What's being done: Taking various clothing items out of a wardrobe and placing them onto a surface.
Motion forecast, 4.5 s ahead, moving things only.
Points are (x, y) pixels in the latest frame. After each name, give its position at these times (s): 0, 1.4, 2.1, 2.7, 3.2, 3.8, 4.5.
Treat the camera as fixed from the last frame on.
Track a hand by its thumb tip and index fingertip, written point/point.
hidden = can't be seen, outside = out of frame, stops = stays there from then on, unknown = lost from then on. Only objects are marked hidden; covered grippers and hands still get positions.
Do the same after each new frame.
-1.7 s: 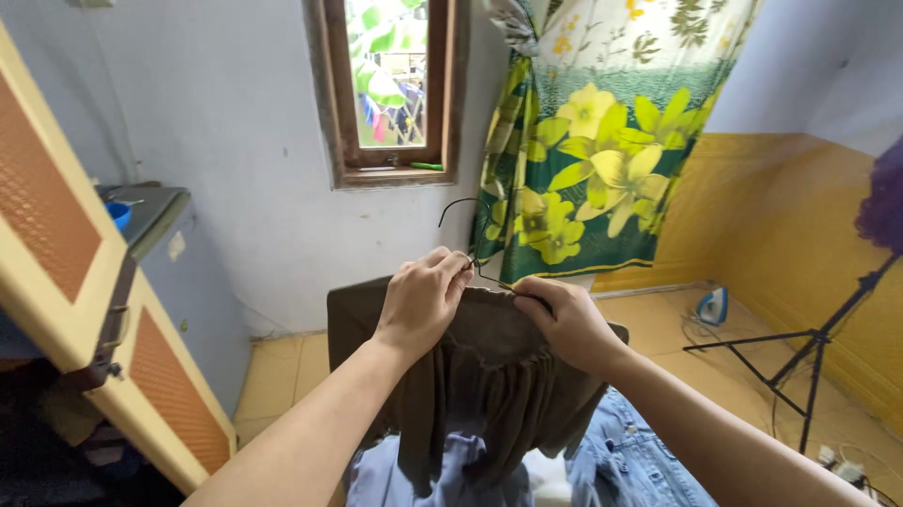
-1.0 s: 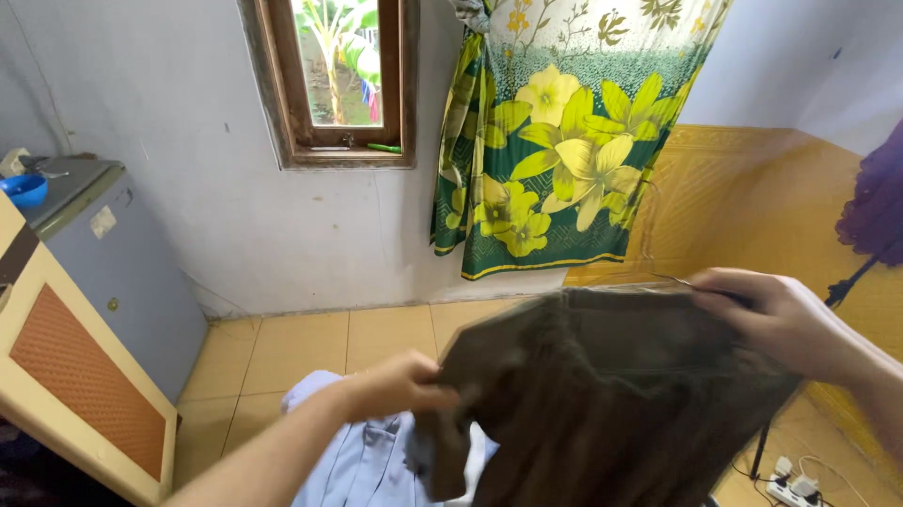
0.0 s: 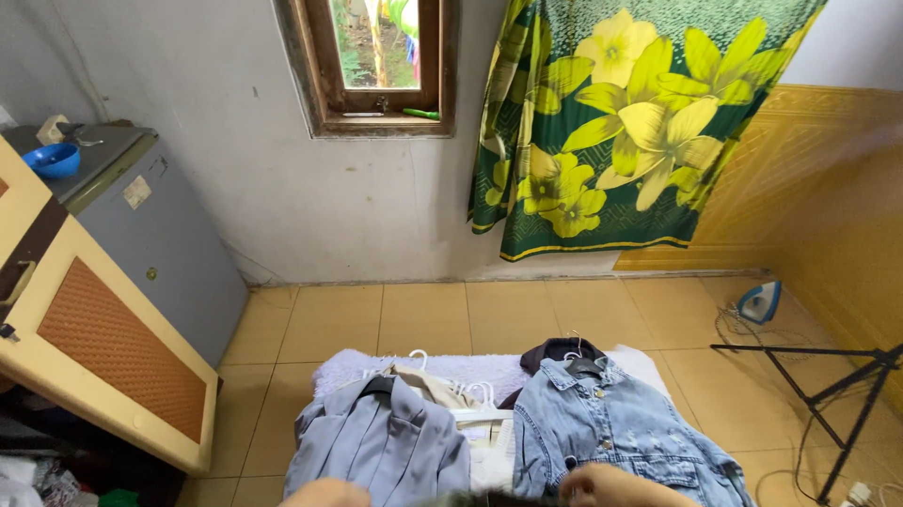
olive green satin blouse on hanger: (473, 500) hidden hidden hidden outside stops
right hand: (574, 506)/(569, 501) (149, 400)/(142, 330) outside outside outside (491, 438)/(490, 438) outside

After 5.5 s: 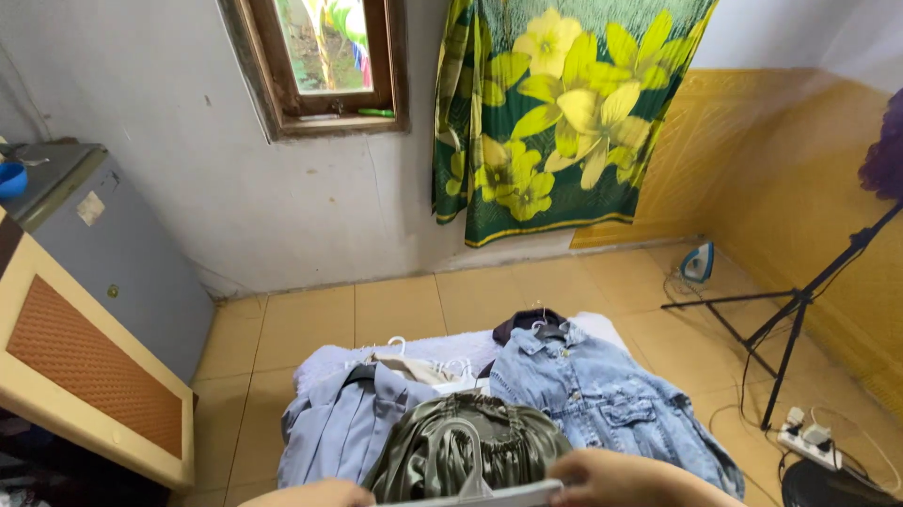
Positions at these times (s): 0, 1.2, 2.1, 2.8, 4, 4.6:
brown plaid skirt on white clip hanger: (473, 503) (380, 499) (380, 499) (380, 499) (380, 499) hidden
beige shirt on purple hanger: outside outside outside outside (338, 388) outside
left hand: outside (306, 434)/(300, 403) outside outside (235, 303)/(224, 298) (479, 499)/(473, 499)
right hand: (557, 503)/(559, 500) (452, 408)/(456, 351) outside outside (429, 260)/(432, 263) (720, 415)/(706, 421)

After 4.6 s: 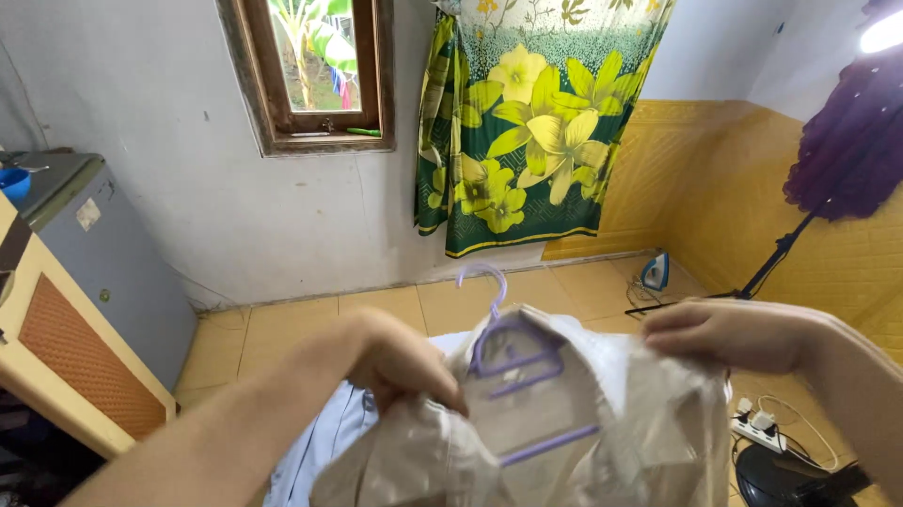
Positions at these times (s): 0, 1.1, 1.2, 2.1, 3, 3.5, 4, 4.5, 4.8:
beige shirt on purple hanger: (543, 444) (464, 399) (390, 415) stops
left hand: (462, 415)/(456, 427) (440, 363)/(423, 335) (427, 382)/(419, 371) (227, 382)/(190, 348) outside outside outside outside outside
right hand: (651, 345)/(643, 356) (499, 377)/(503, 333) (498, 386)/(501, 339) (355, 343)/(345, 292) outside outside outside outside (68, 243)/(85, 250)

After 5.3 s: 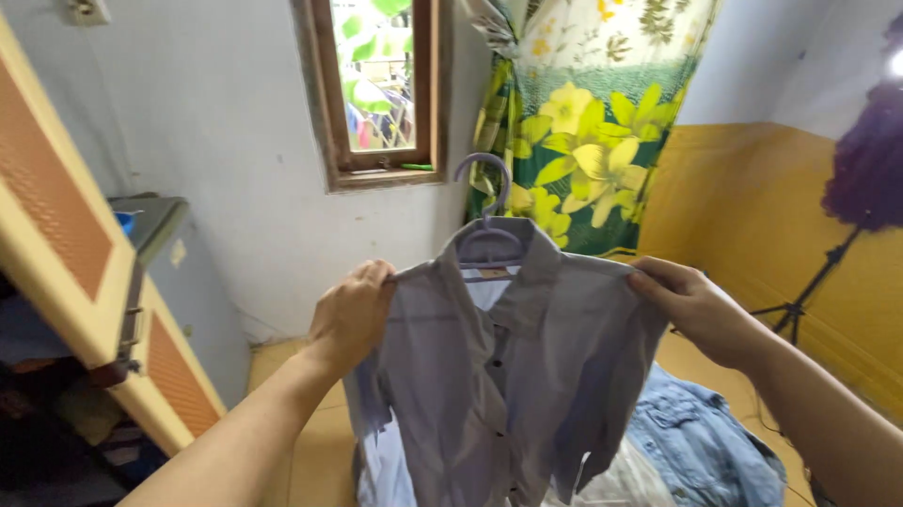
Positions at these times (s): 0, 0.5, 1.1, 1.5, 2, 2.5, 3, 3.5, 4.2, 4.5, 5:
lilac-grey button shirt on hanger: (501, 380) (690, 480) outside (631, 488) stops
magenta cardigan on purple hanger: outside outside outside outside outside outside outside outside outside outside (164, 432)
left hand: (389, 280)/(386, 278) (585, 443)/(577, 436) (540, 410)/(522, 384) (526, 418)/(505, 380) (323, 446)/(283, 402) outside outside outside outside outside (64, 347)/(58, 343)
right hand: (630, 280)/(622, 289) (825, 397)/(805, 406) (628, 418)/(625, 388) (595, 431)/(593, 388) (453, 366)/(452, 319) (189, 407)/(174, 347) outside outside outside outside (256, 282)/(256, 292)

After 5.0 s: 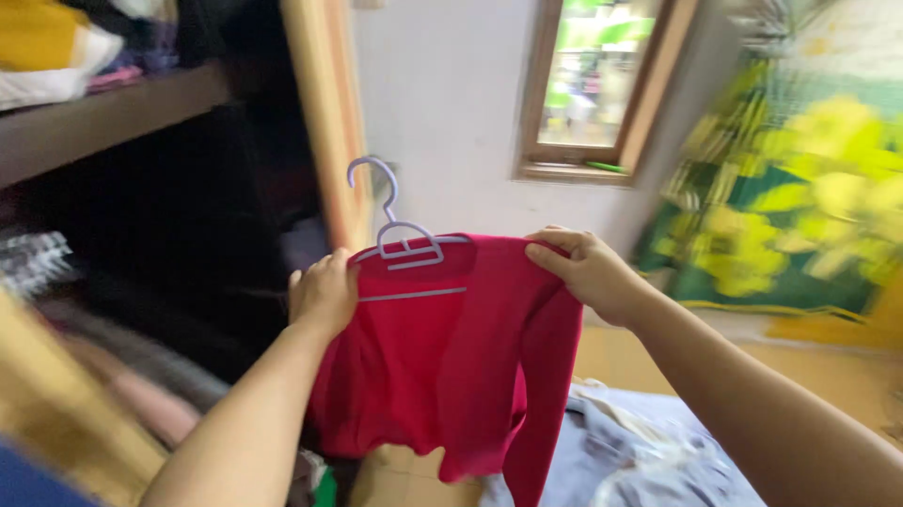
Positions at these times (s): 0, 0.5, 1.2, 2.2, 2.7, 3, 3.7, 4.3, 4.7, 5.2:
magenta cardigan on purple hanger: (444, 359) (690, 433) outside outside (578, 449) stops
black skirt on white clip hanger: (126, 299) (126, 299) (126, 299) (126, 299) (126, 299) (126, 299) (126, 299) (175, 319) (166, 325) (235, 288)
left hand: (355, 265)/(348, 261) (643, 275)/(628, 276) (666, 364)/(646, 362) (545, 395)/(536, 386) (602, 463)/(584, 433) (588, 461)/(577, 436) (328, 410)/(306, 373) (229, 321)/(211, 307) (265, 320)/(260, 316) (215, 329)/(195, 302)
right hand: (529, 250)/(518, 259) (897, 366)/(862, 351) outside (644, 456)/(641, 447) outside/(642, 452) (657, 475)/(643, 417) (458, 385)/(441, 326) (163, 312)/(166, 282) (32, 272)/(50, 264) (252, 221)/(246, 221)

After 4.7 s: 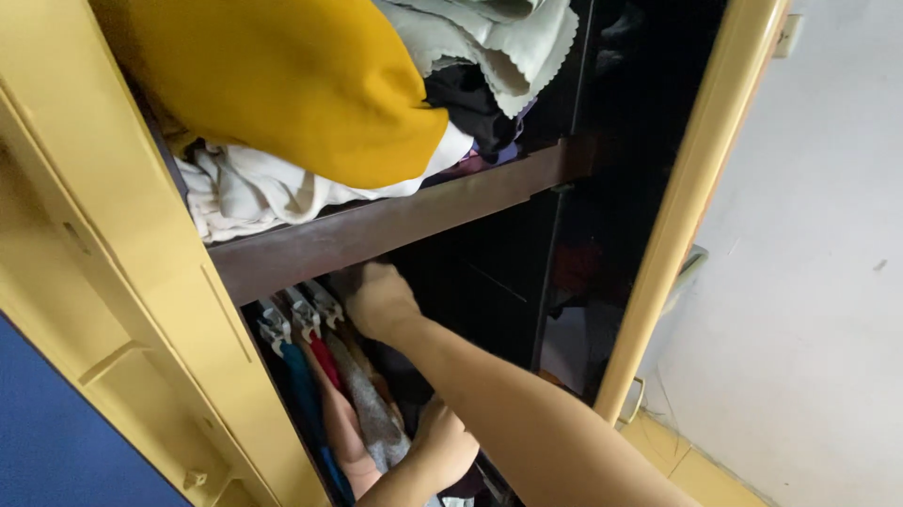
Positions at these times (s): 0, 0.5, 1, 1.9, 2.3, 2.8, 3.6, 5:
black skirt on white clip hanger: (409, 373) (473, 397) outside hidden outside outside outside hidden
brown garment on white clip hanger: (364, 366) (364, 366) (364, 366) (364, 366) (364, 366) (364, 366) (364, 366) (416, 334)
left hand: (488, 414)/(485, 402) (442, 402)/(438, 367) outside/(677, 418) outside outside outside outside (466, 422)/(466, 372)
right hand: (350, 288)/(365, 281) (523, 329)/(517, 319) outside unknown

